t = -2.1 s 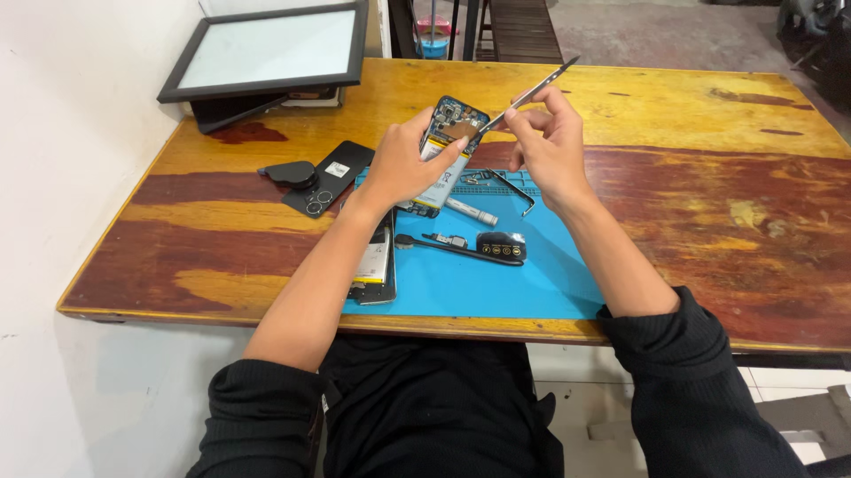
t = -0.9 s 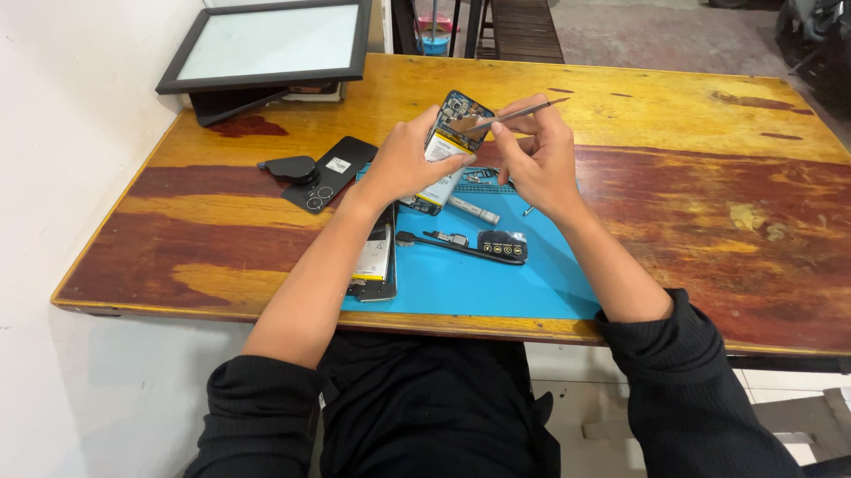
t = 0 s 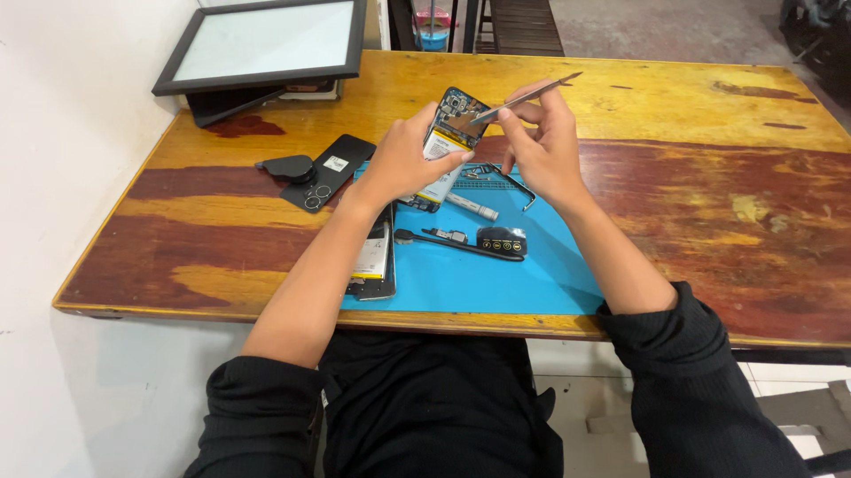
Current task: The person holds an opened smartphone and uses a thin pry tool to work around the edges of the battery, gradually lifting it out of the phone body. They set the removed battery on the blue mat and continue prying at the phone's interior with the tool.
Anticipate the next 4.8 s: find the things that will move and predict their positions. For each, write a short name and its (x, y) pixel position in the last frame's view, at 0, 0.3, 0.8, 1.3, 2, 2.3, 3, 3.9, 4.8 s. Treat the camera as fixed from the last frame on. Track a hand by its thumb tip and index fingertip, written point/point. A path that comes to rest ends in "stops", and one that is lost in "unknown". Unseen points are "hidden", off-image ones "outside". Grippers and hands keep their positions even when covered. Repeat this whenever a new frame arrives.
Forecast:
opened smartphone with white battery: (444, 150) (443, 150) (440, 150) (434, 149) (436, 139) (441, 134) (482, 129) (484, 148) (481, 150)
thin metal pry tool: (525, 98) (526, 96) (521, 104) (539, 99) (566, 90) (561, 84) (561, 101) (543, 114) (540, 109)
left hand: (470, 158)/(454, 125) (469, 157)/(452, 126) (466, 156)/(449, 123) (455, 150)/(438, 126) (457, 129)/(431, 66) (448, 119)/(413, 69) (458, 148)/(438, 86) (449, 146)/(453, 131) (444, 141)/(447, 111)
right hand: (502, 111)/(513, 98) (504, 107)/(512, 97) (508, 108)/(511, 107) (529, 104)/(531, 101) (578, 85)/(562, 85) (544, 99)/(533, 105) (518, 116)/(507, 122) (504, 126)/(501, 142) (497, 126)/(496, 147)

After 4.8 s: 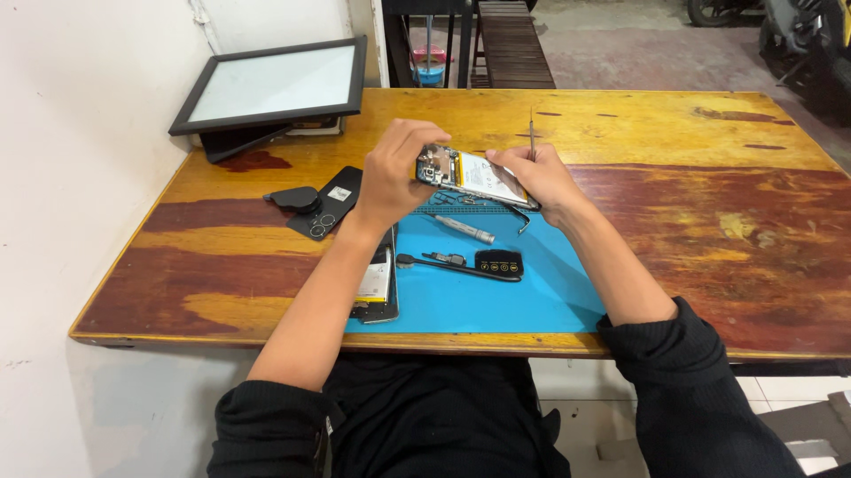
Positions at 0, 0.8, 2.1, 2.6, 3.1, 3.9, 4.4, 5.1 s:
opened smartphone with white battery: (477, 177) (476, 180) (480, 185) (480, 180) (470, 173) (437, 140) (394, 130) (369, 120)
thin metal pry tool: (532, 137) (530, 145) (530, 145) (536, 130) (532, 138) (530, 136) (496, 174) (456, 225)
small black and silver speaker module: (447, 258) (447, 258) (447, 258) (447, 258) (447, 258) (447, 258) (447, 258) (463, 198)
left hand: (441, 169)/(443, 142) (444, 170)/(447, 156) (446, 175)/(447, 167) (448, 175)/(447, 171) (439, 162)/(435, 161) (437, 140)/(443, 136) (395, 117)/(398, 118) (377, 118)/(374, 113)
right hand: (491, 154)/(491, 173) (488, 159)/(491, 177) (491, 160)/(492, 176) (508, 137)/(496, 167) (495, 149)/(491, 163) (497, 142)/(501, 162) (482, 194)/(490, 193) (452, 247)/(460, 239)

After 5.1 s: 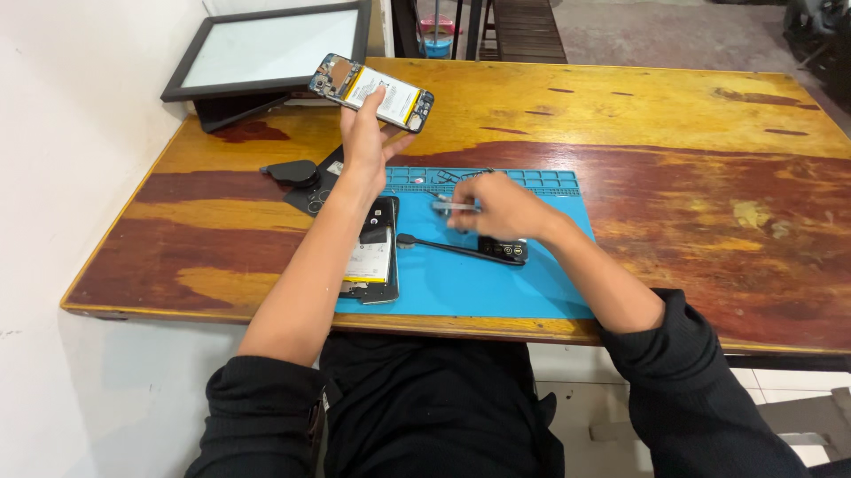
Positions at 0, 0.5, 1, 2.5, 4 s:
opened smartphone with white battery: (372, 93) (435, 104) (436, 100) (439, 103) (442, 123)
thin metal pry tool: (459, 206) (518, 116) (520, 120) (511, 122) (521, 114)
small black and silver speaker module: (467, 178) (480, 133) (483, 132) (479, 152) (463, 170)
left hand: (380, 91)/(377, 85) (458, 136)/(443, 105) (465, 145)/(439, 98) (471, 155)/(436, 97) (468, 160)/(449, 115)
right hand: (454, 228)/(462, 220) (486, 136)/(488, 140) (484, 134)/(485, 140) (482, 138)/(492, 140) (501, 133)/(507, 135)

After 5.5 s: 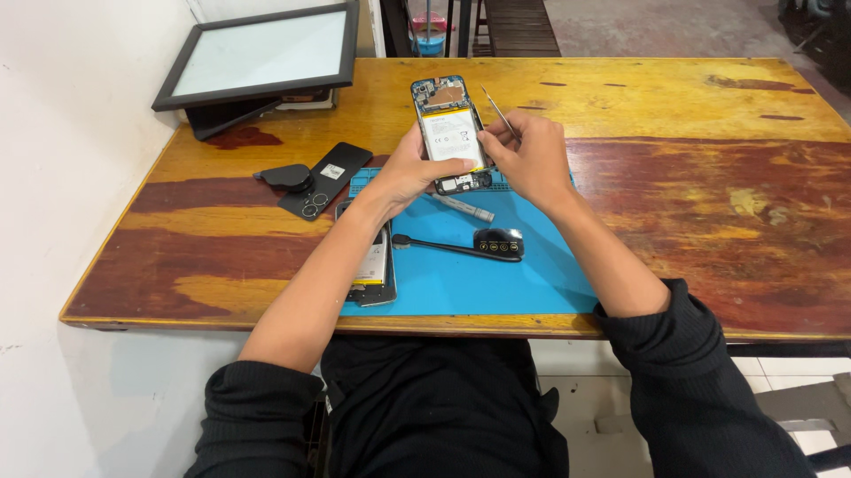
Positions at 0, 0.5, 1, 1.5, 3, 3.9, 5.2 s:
opened smartphone with white battery: (449, 134) (447, 132) (443, 129) (434, 123) (361, 98) (393, 103) (431, 121)
thin metal pry tool: (503, 117) (503, 114) (498, 118) (495, 121) (488, 163) (510, 122) (507, 116)
small black and silver speaker module: (459, 183) (457, 178) (455, 174) (451, 166) (395, 135) (420, 149) (450, 181)
thin black plastic frame piece: (481, 127) (477, 128) (474, 129) (472, 132) (469, 190) (471, 121) (482, 106)
left hand: (470, 166)/(457, 121) (466, 161)/(455, 118) (462, 154)/(450, 117) (450, 139)/(439, 113) (366, 87)/(359, 76) (415, 102)/(398, 88) (450, 136)/(450, 126)
right hand: (482, 135)/(490, 135) (480, 137)/(485, 126) (475, 140)/(482, 128) (481, 136)/(477, 126) (485, 180)/(486, 173) (487, 125)/(497, 131) (495, 118)/(498, 111)

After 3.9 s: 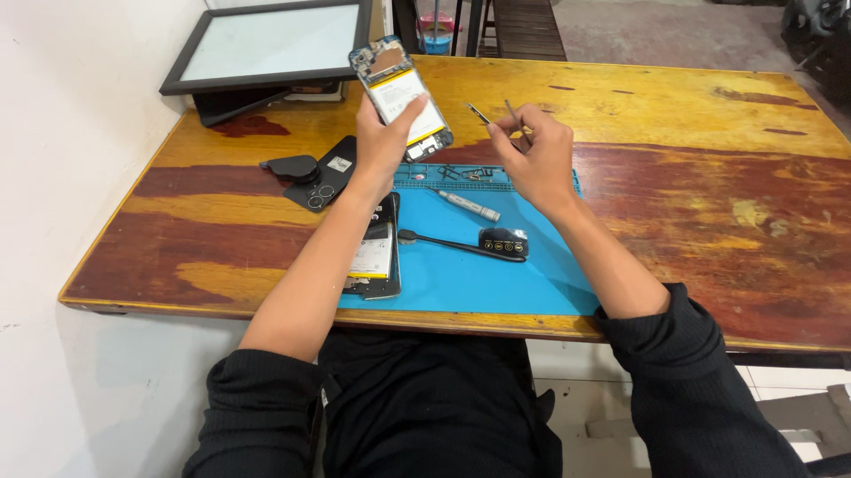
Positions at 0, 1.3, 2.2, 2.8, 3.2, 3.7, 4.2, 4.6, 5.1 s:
opened smartphone with white battery: (402, 100) (439, 119) (438, 136) (442, 143) (445, 147) (438, 149) (426, 143) (435, 143) (439, 145)
thin metal pry tool: (517, 123) (515, 118) (507, 119) (502, 119) (510, 118) (485, 155) (478, 153) (493, 136) (496, 135)
small black and silver speaker module: (425, 146) (454, 179) (445, 197) (443, 203) (444, 207) (437, 208) (429, 202) (435, 204) (437, 206)
thin black plastic frame piece: (484, 119) (500, 104) (491, 183) stops
left hand: (423, 99)/(407, 84) (457, 135)/(457, 125) (454, 126)/(454, 121) (461, 135)/(460, 127) (465, 141)/(464, 130) (461, 130)/(456, 128) (451, 116)/(447, 118) (462, 118)/(451, 107) (467, 120)/(454, 107)
right hand: (495, 126)/(504, 132) (503, 119)/(507, 112) (485, 134)/(480, 133) (480, 138)/(471, 130) (480, 141)/(478, 137) (474, 157)/(469, 136) (470, 158)/(464, 150) (470, 151)/(469, 150) (475, 149)/(474, 150)

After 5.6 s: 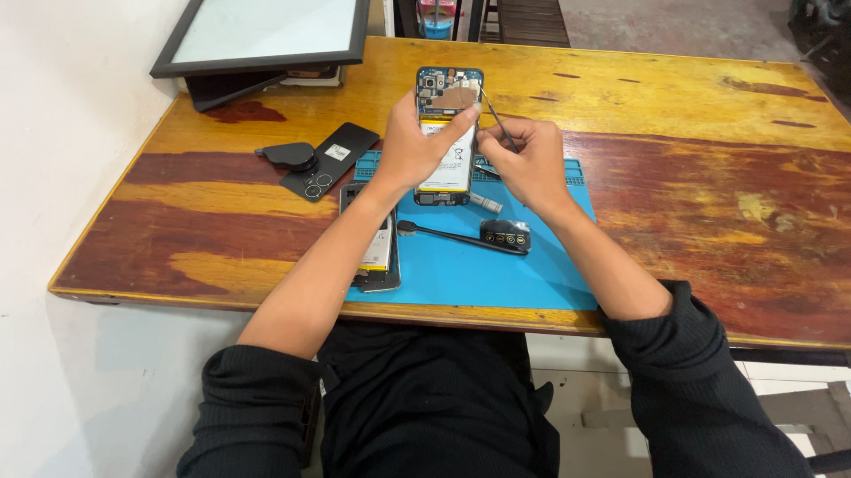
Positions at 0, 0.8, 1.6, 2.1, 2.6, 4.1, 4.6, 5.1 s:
opened smartphone with white battery: (447, 137) (452, 141) (453, 145) (452, 146) (450, 147) (446, 143) (415, 123) (418, 127)
thin metal pry tool: (500, 123) (509, 121) (511, 127) (510, 128) (511, 129) (498, 120) (499, 155) (513, 106)
small black and silver speaker module: (437, 199) (438, 205) (439, 207) (438, 207) (438, 209) (438, 204) (430, 181) (433, 185)
thin black plastic frame piece: (488, 171) (488, 171) (488, 171) (488, 171) (488, 171) (488, 171) (494, 180) (478, 114)
left hand: (474, 114)/(465, 96) (477, 125)/(464, 89) (482, 127)/(473, 99) (480, 121)/(470, 94) (479, 120)/(468, 102) (475, 109)/(460, 95) (426, 81)/(418, 77) (431, 83)/(424, 79)
right hand: (481, 138)/(481, 143) (489, 129)/(486, 135) (488, 134)/(491, 139) (486, 135)/(488, 140) (485, 133)/(484, 137) (480, 140)/(477, 137) (507, 179)/(507, 174) (480, 125)/(478, 115)

